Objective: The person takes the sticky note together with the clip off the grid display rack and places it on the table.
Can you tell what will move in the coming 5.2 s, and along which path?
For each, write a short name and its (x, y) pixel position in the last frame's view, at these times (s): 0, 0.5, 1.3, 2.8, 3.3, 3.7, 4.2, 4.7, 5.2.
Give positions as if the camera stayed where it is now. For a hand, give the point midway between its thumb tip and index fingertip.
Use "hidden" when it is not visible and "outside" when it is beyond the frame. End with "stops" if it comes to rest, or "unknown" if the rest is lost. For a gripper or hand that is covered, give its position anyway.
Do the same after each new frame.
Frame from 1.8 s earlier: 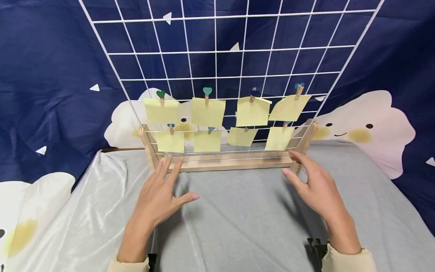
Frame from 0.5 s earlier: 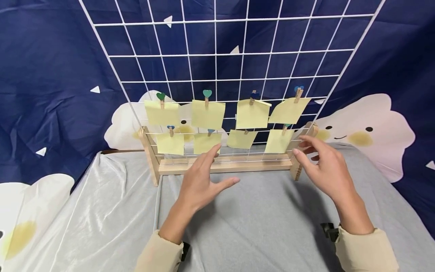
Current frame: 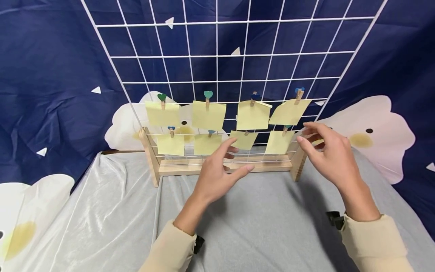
yellow sticky note: (290, 113) (290, 113) (290, 113) (290, 115) (291, 115) (291, 116) (292, 116) (284, 122) (236, 137)
light blue heart clip: (299, 94) (299, 94) (299, 94) (300, 93) (301, 93) (302, 94) (303, 93) (305, 92) (313, 105)
left hand: (249, 151) (268, 142) (283, 128) (285, 125) (282, 123) (281, 124) (280, 125) (271, 132) (227, 147)
right hand: (306, 131) (304, 121) (305, 100) (305, 91) (307, 93) (307, 92) (309, 92) (314, 91) (323, 104)

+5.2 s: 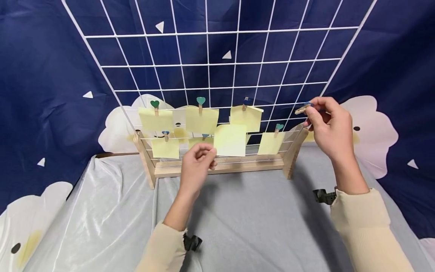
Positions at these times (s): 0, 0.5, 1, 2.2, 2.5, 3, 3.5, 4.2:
yellow sticky note: (230, 141) (192, 146) (142, 155) (125, 179) (126, 181) (129, 184) stops
light blue heart clip: (303, 108) (315, 128) (321, 141) (318, 166) (317, 168) (314, 174) (314, 177) (311, 181)
left hand: (221, 150) (182, 158) (137, 170) (122, 191) stops
right hand: (312, 107) (322, 128) (327, 142) (325, 167) (323, 169) (319, 176) (319, 179) (322, 182)

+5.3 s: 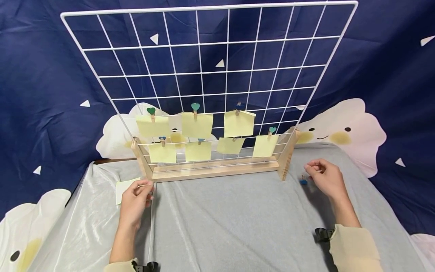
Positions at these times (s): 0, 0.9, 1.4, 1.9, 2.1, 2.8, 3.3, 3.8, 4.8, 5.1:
left hand: (157, 182) (180, 167) (188, 163) (196, 160) (199, 159) (212, 153) (221, 147) (230, 141) (236, 133) (237, 133)
right hand: (311, 165) (300, 149) (295, 142) (288, 136) (285, 133) (275, 125) (268, 122) (259, 116) (244, 108) (243, 106)

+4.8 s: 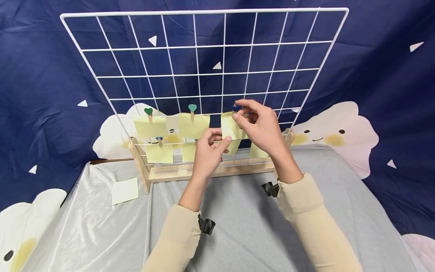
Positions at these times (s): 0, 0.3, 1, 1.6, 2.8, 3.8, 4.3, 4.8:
yellow sticky note: (232, 126) (231, 127) (232, 127) (233, 128) (204, 139) (173, 143) (167, 148) (160, 156)
dark blue heart clip: (236, 109) (236, 109) (237, 110) (238, 108) (250, 115) (264, 121) (271, 126) (273, 134)
left hand: (233, 134) (234, 134) (231, 132) (229, 134) (197, 143) (168, 149) (163, 156) (155, 163)
right hand: (240, 109) (240, 108) (240, 109) (244, 106) (257, 113) (270, 120) (276, 125) (278, 134)

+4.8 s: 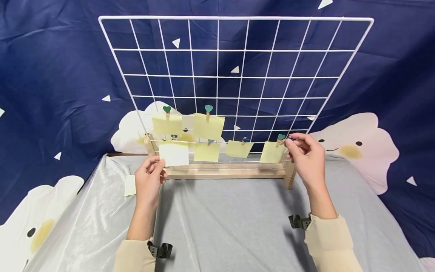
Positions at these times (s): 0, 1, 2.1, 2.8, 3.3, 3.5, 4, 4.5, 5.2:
yellow sticky note: (174, 153) (139, 165) (130, 185) (134, 189) stops
dark blue heart clip: (287, 140) (300, 154) (309, 169) (311, 181) (308, 188) (309, 189) (308, 189) (304, 185) (304, 185)
left hand: (169, 160) (139, 173) (130, 189) (131, 194) (130, 195) (130, 196) (129, 197) (129, 195) (138, 187)
right hand: (292, 139) (306, 153) (314, 167) (318, 179) (317, 187) (318, 188) (318, 188) (315, 180) (304, 172)

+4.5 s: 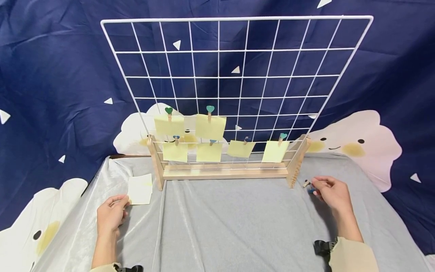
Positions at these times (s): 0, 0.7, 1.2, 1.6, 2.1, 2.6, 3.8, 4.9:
left hand: (133, 196) (142, 188) (151, 182) (159, 178) (166, 173) (174, 169) (194, 158) (204, 145)
right hand: (318, 178) (307, 171) (296, 164) (287, 157) (277, 149) (269, 144) (241, 137) (221, 120)

